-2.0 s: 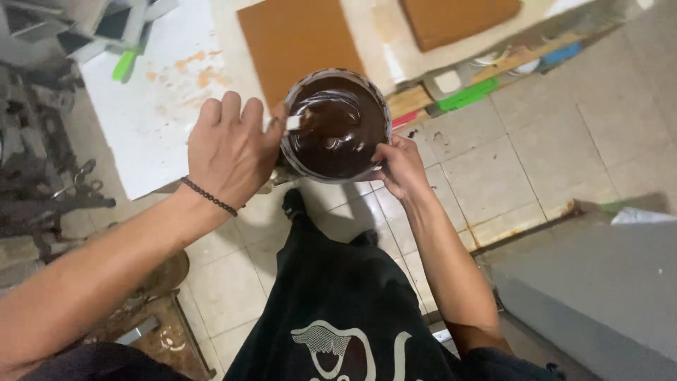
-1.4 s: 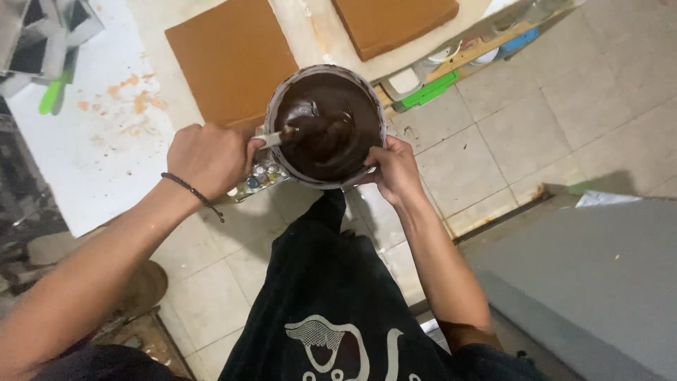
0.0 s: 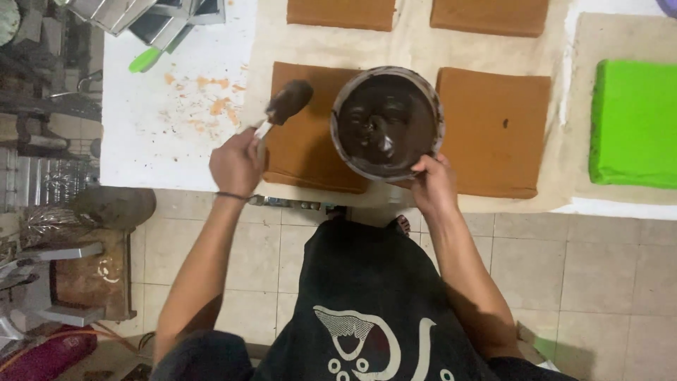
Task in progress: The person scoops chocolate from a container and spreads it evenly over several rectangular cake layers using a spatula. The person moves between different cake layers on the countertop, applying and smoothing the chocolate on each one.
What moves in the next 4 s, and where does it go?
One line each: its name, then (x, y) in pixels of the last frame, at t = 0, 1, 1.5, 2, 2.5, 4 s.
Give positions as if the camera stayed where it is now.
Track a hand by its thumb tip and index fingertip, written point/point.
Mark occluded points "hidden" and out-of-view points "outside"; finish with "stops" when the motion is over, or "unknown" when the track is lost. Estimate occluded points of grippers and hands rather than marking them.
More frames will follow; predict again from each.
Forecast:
round tub of chocolate: (387, 124) (368, 127) (350, 122) (377, 107) (384, 109) (533, 118)
white-handled spatula: (270, 120) (309, 122) (308, 154) (269, 132) (264, 146) (501, 154)
left hand: (258, 138)/(257, 132) (270, 129)/(292, 122) (288, 158)/(282, 176) (249, 140)/(253, 139) (249, 158)/(251, 158) (477, 152)/(481, 162)
right hand: (416, 168)/(422, 156) (396, 168)/(407, 158) (378, 162)/(384, 150) (395, 150)/(403, 141) (402, 156)/(410, 144) (550, 164)/(561, 156)

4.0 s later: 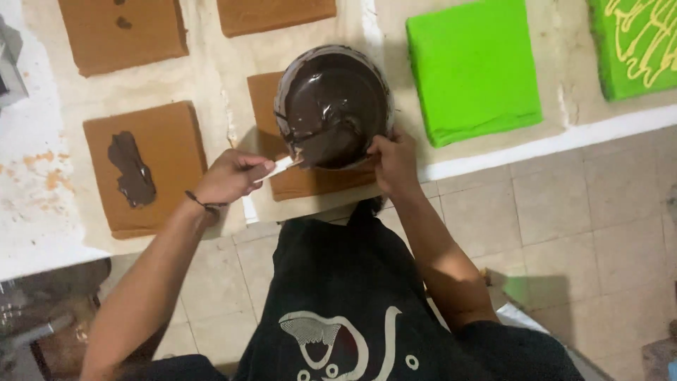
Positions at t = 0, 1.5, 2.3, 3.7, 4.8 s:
round tub of chocolate: (334, 107) (341, 102) (372, 88) (471, 61) (577, 19)
white-handled spatula: (297, 159) (302, 147) (272, 189) (456, 90) (438, 92)
left hand: (269, 165)/(278, 173) (270, 152)/(273, 167) (247, 195)/(257, 193) (430, 96)/(434, 97) (414, 111)/(414, 111)
right hand: (368, 147)/(375, 136) (376, 150)/(379, 139) (391, 136)/(403, 129) (502, 111)/(507, 95) (589, 72)/(599, 63)

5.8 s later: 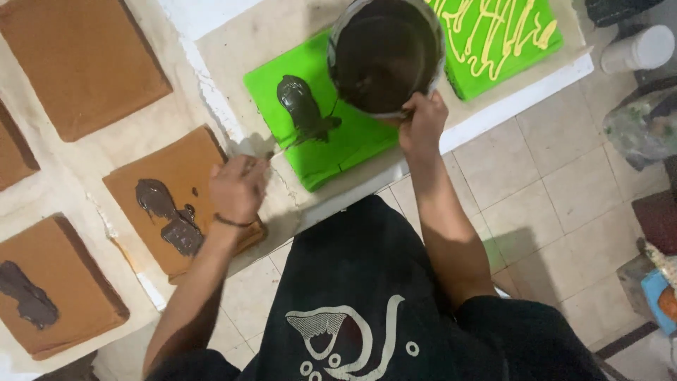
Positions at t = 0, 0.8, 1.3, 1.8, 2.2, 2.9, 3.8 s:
round tub of chocolate: (386, 56) (375, 66) (344, 83) (398, 62) (394, 65) (309, 81) (108, 231)
white-handled spatula: (286, 147) (285, 146) (284, 112) (290, 163) (272, 160) (280, 185) outside
left hand: (259, 166)/(265, 169) (235, 174)/(246, 168) (256, 129)/(266, 128) (264, 187)/(262, 192) (263, 195)/(261, 185) (255, 245)/(260, 225) outside
right hand: (404, 108)/(413, 86) (403, 116)/(407, 101) (379, 131)/(382, 116) (420, 111)/(424, 93) (419, 104)/(425, 89) (358, 112)/(358, 93) (172, 249)/(170, 231)

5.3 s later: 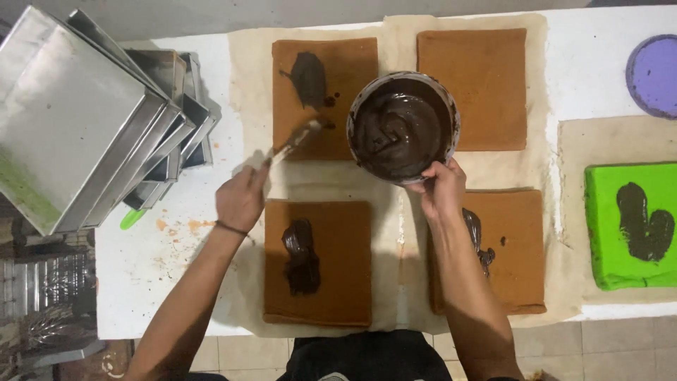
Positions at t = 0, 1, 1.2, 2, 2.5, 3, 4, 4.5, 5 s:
round tub of chocolate: (403, 127) (370, 123) (376, 122) (404, 145) (483, 95) (531, 87) (509, 86) (540, 84) (560, 81)
white-handled spatula: (288, 148) (276, 139) (273, 137) (348, 150) (444, 116) (445, 82) (484, 130) (437, 125) (430, 153)
left hand: (258, 179)/(270, 163) (248, 165)/(258, 161) (252, 169)/(255, 157) (314, 154)/(311, 161) (409, 135)/(415, 141) (422, 109)/(424, 102) (446, 148)/(451, 152) (409, 157)/(414, 144) (404, 183)/(409, 176)
right hand: (423, 176)/(431, 162) (387, 164)/(394, 154) (395, 164)/(403, 155) (422, 192)/(433, 185) (503, 141)/(507, 129) (546, 134)/(550, 121) (528, 133)/(536, 121) (543, 131)/(553, 121) (565, 130)/(574, 118)

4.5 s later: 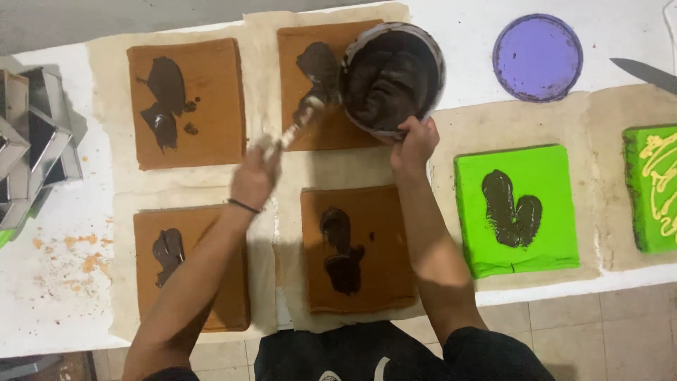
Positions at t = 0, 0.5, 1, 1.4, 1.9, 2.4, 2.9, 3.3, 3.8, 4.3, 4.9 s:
round tub of chocolate: (392, 80) (401, 78) (379, 90) (354, 139) (343, 135) (378, 206) (374, 255) (423, 308) (460, 290) (398, 241) (337, 253)
white-handled spatula: (295, 127) (293, 155) (340, 110) (315, 133) (288, 158) (302, 237) (303, 305) (314, 263) (336, 250) (373, 336) (306, 342)
left hand: (269, 161)/(273, 148) (267, 188)/(274, 180) (305, 138)/(312, 127) unknown
right hand: (402, 128)/(412, 118) (412, 127)/(423, 114) (403, 133)/(412, 125) (388, 143)/(395, 144) (374, 166)/(377, 151) (398, 242)/(412, 244) (390, 306)/(401, 292) (419, 359)/(430, 335) (463, 343)/(471, 324) (424, 285)/(430, 271) (372, 288)/(380, 275)

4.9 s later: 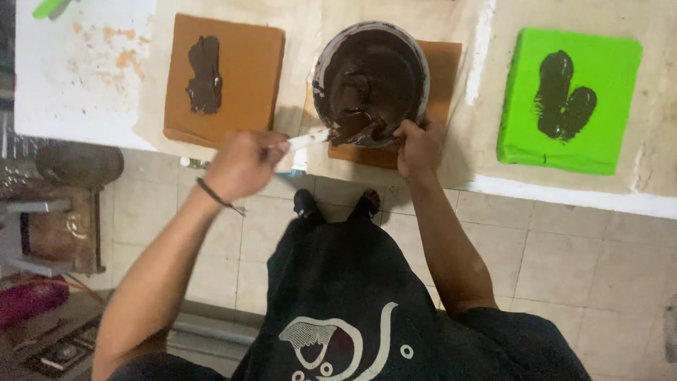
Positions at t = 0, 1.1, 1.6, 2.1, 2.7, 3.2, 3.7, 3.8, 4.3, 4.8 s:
round tub of chocolate: (370, 85) (320, 101) (288, 112) (283, 123) (182, 148) (99, 86) (41, 45) (28, 39) (18, 33) (26, 39)
white-handled spatula: (326, 134) (213, 91) (193, 109) (183, 148) (132, 198) outside outside outside outside outside
left hand: (284, 148)/(292, 148) (178, 114)/(180, 107) (143, 127)/(157, 126) (130, 172)/(145, 167) (95, 224)/(103, 218) outside outside outside outside outside
right hand: (396, 132)/(407, 121) (315, 158)/(333, 150) (288, 166)/(301, 156) (288, 178)/(299, 164) (205, 193)/(215, 175) (119, 134)/(143, 122) (58, 98)/(86, 88) (47, 93)/(72, 84) (38, 88)/(61, 74) (53, 95)/(68, 78)

